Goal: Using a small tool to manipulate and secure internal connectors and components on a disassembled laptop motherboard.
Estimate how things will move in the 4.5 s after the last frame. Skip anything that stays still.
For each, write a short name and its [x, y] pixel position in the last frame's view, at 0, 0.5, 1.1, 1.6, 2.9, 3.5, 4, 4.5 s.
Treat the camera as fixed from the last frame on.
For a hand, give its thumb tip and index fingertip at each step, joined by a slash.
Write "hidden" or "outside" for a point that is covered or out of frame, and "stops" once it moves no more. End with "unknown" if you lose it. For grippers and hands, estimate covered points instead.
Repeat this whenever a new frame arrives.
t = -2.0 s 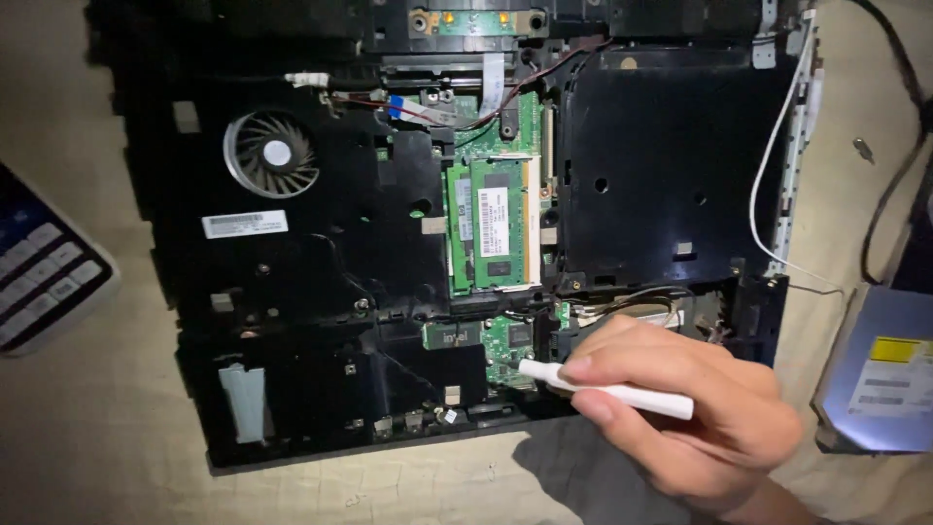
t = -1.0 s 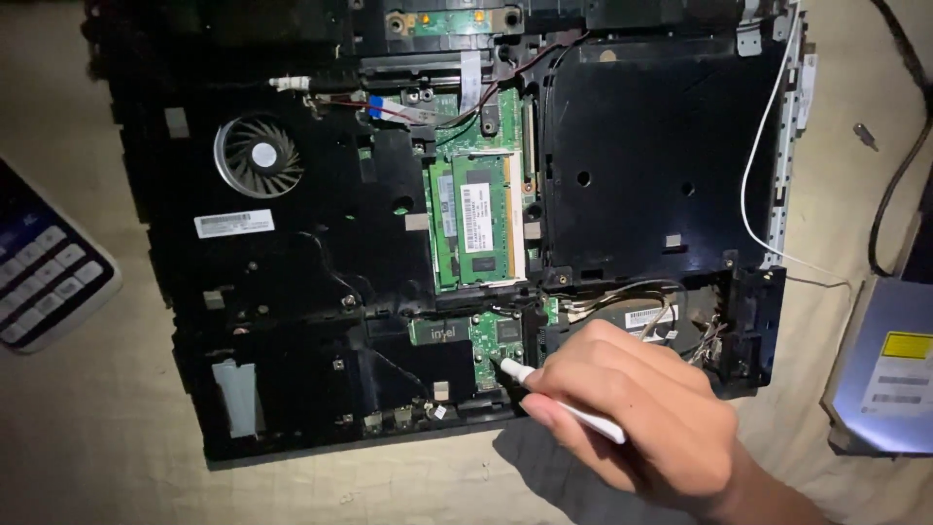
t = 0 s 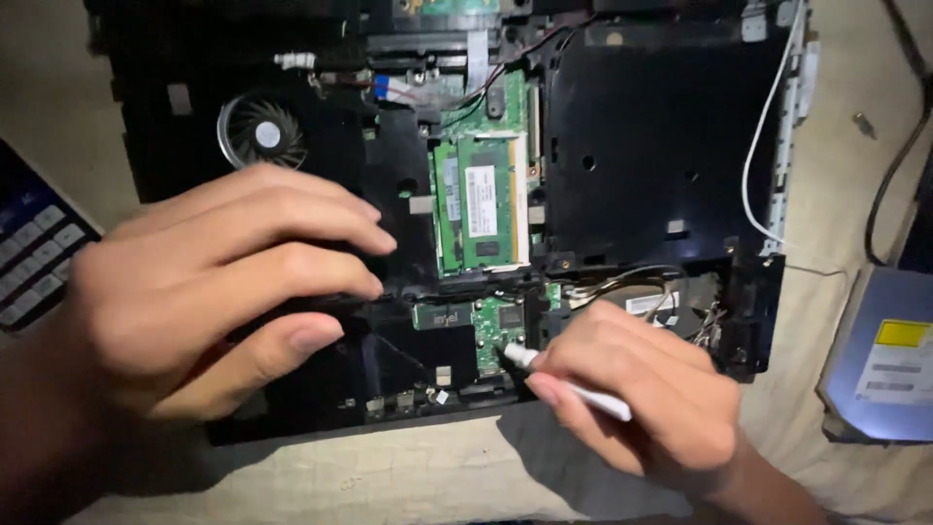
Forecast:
small white-handled tool: [564, 381] [568, 332] [530, 333] [527, 344] [505, 331] [514, 331] [540, 348] [522, 359]
left hand: [332, 322]/[369, 286] [377, 341]/[408, 295] [353, 296]/[401, 253] [354, 300]/[394, 258] [351, 298]/[390, 259] stops
right hand: [534, 377]/[544, 370] [523, 328]/[541, 326] [511, 353]/[520, 318] [514, 350]/[511, 333] [490, 334]/[498, 314] [496, 327]/[507, 312] [523, 333]/[530, 337] [492, 361]/[511, 336]

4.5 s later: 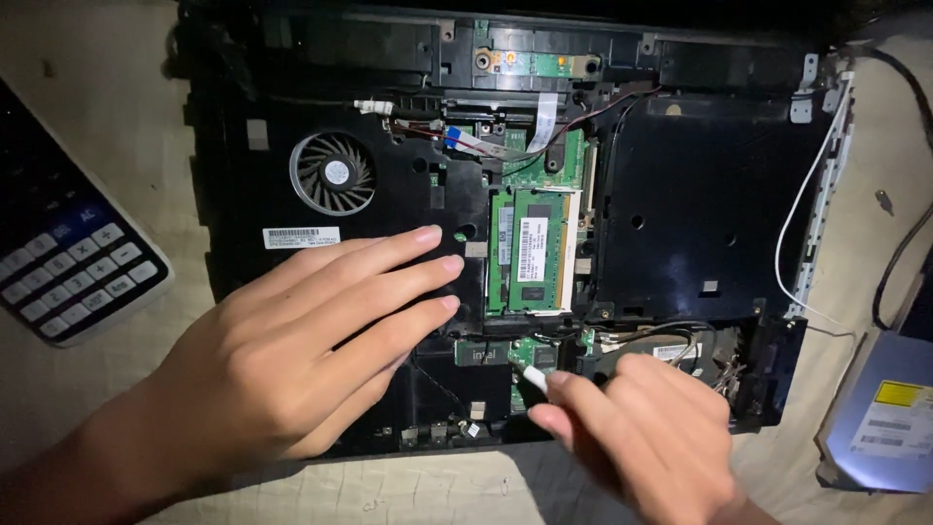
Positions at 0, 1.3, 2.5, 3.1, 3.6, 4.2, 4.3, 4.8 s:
right hand: [538, 400]/[554, 375] [550, 381]/[556, 379] [555, 390]/[568, 389] [550, 417]/[566, 396] [572, 407]/[566, 395] [540, 436]/[558, 403] [548, 419]/[565, 419] [560, 420]/[575, 427]

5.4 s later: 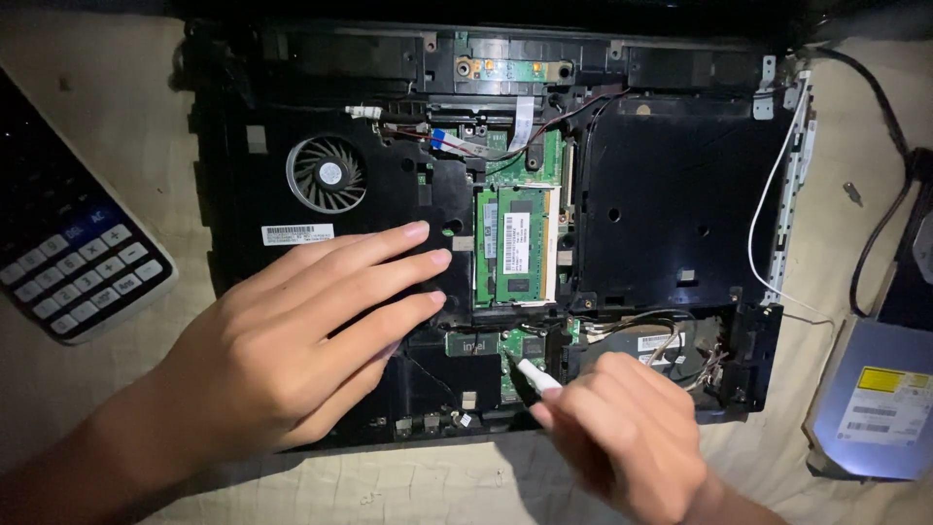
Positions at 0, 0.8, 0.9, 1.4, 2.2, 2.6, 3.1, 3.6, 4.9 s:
small white-handled tool: [557, 394] [559, 386] [558, 387] [558, 387] [556, 392] [562, 392] [571, 388] [567, 391] [607, 396]
right hand: [535, 402]/[554, 392] [542, 387]/[554, 377] [547, 383]/[558, 375] [552, 388]/[563, 373] [546, 393]/[563, 374] [552, 389]/[573, 377] [565, 384]/[585, 378] [563, 385]/[571, 380] [578, 400]/[594, 374]

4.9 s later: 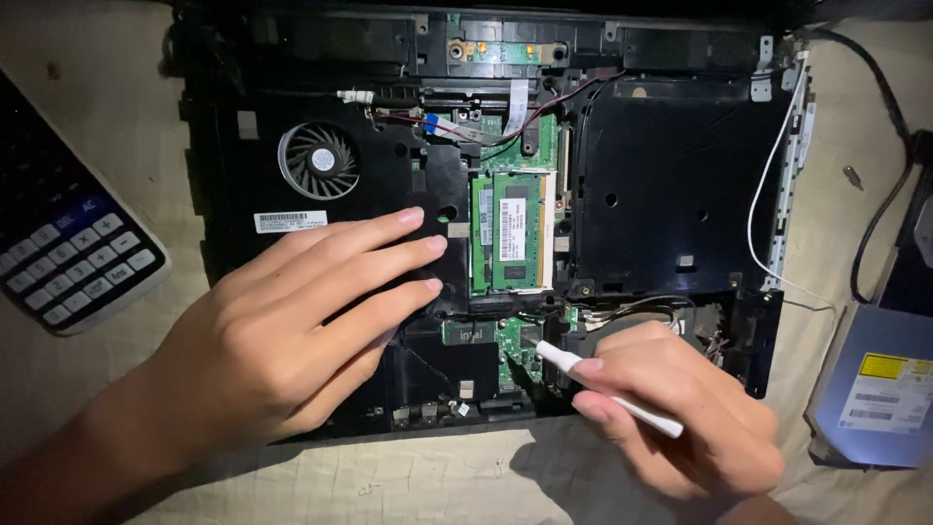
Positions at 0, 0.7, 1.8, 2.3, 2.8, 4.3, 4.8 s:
small white-handled tool: [602, 384] [585, 375] [593, 380] [593, 386] [593, 390] [588, 404] [589, 404]
right hand: [574, 388]/[589, 361] [564, 375]/[575, 356] [571, 378]/[583, 365] [568, 382]/[582, 370] [563, 386]/[575, 373] [559, 400]/[575, 397] [560, 395]/[576, 394]

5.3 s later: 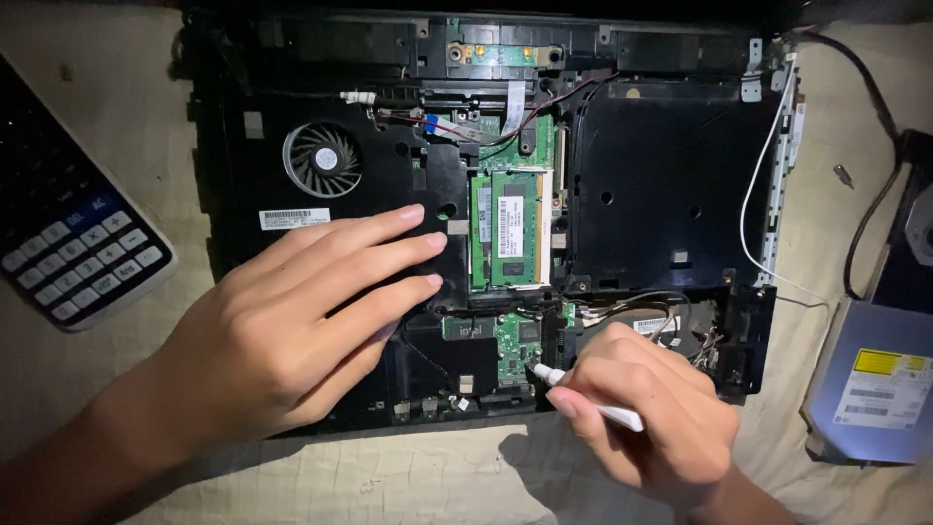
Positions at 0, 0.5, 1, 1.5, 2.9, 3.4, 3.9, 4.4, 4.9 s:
right hand: [556, 384]/[574, 387] [552, 379]/[571, 358] [559, 383]/[579, 363] [547, 372]/[576, 364] [542, 380]/[558, 367] [547, 383]/[557, 369] [549, 392]/[554, 376] [553, 387]/[563, 369] [554, 391]/[562, 374]

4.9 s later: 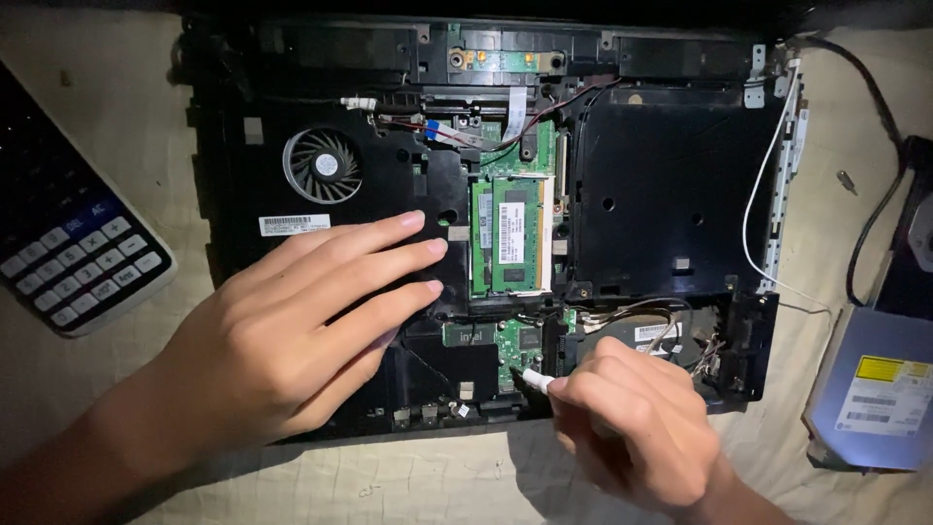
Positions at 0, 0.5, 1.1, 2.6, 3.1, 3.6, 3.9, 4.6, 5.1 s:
small white-handled tool: [569, 398] [564, 395] [568, 399] [594, 403] [588, 403] [638, 403] [616, 426] [615, 403] [609, 394]
right hand: [556, 398]/[564, 381] [550, 391]/[550, 383] [551, 400]/[547, 377] [577, 364]/[590, 375] [565, 384]/[581, 370] [602, 402]/[641, 377] [605, 456]/[604, 404] [597, 413]/[610, 388] [586, 401]/[603, 380]

